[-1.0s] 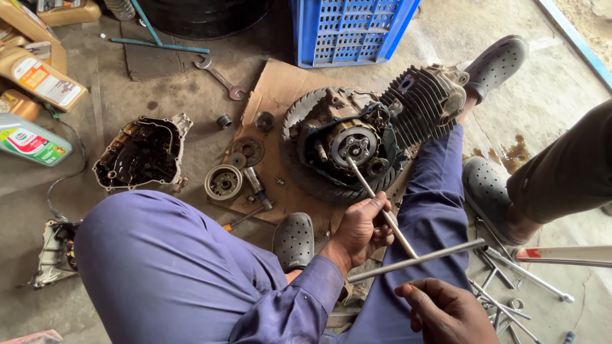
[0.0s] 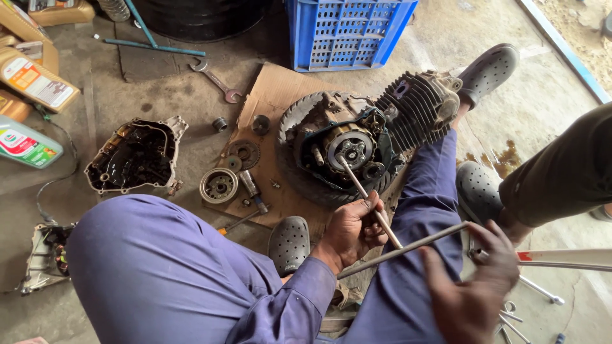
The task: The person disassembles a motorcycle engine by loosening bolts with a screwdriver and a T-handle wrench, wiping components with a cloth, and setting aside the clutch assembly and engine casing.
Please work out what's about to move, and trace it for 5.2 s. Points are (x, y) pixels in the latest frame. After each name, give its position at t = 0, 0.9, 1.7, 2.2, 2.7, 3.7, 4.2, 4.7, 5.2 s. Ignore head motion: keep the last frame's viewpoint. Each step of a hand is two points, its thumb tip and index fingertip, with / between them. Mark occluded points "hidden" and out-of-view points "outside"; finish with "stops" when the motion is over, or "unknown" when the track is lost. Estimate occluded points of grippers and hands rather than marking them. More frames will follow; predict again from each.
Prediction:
steel T-handle wrench: (377, 212) (375, 210) (378, 215) (373, 216) (374, 215) (373, 211) (380, 202) (382, 204) (387, 203)
left hand: (372, 192)/(379, 210) (370, 191)/(381, 210) (372, 194)/(384, 213) (370, 192)/(380, 210) (366, 189)/(376, 207) (366, 184)/(374, 202) (387, 196)/(395, 213) (381, 194)/(390, 211) (381, 192)/(392, 206)
right hand: (426, 256)/(447, 230) (398, 252)/(403, 228) (382, 333)/(380, 341) (395, 292)/(390, 268) (379, 328)/(368, 335) (390, 255)/(387, 232) (410, 260)/(398, 224) (397, 240)/(396, 222) (411, 245)/(408, 243)

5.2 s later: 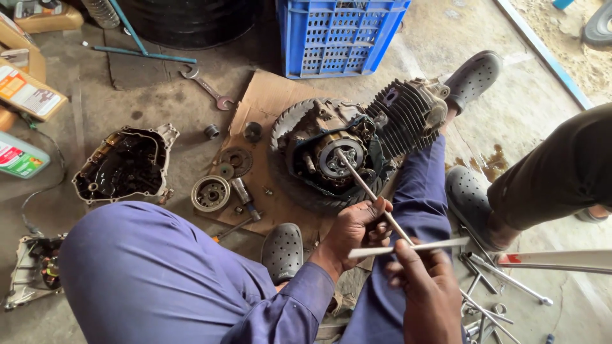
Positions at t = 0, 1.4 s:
right hand: (406, 250)/(403, 248) (392, 258)/(384, 247)

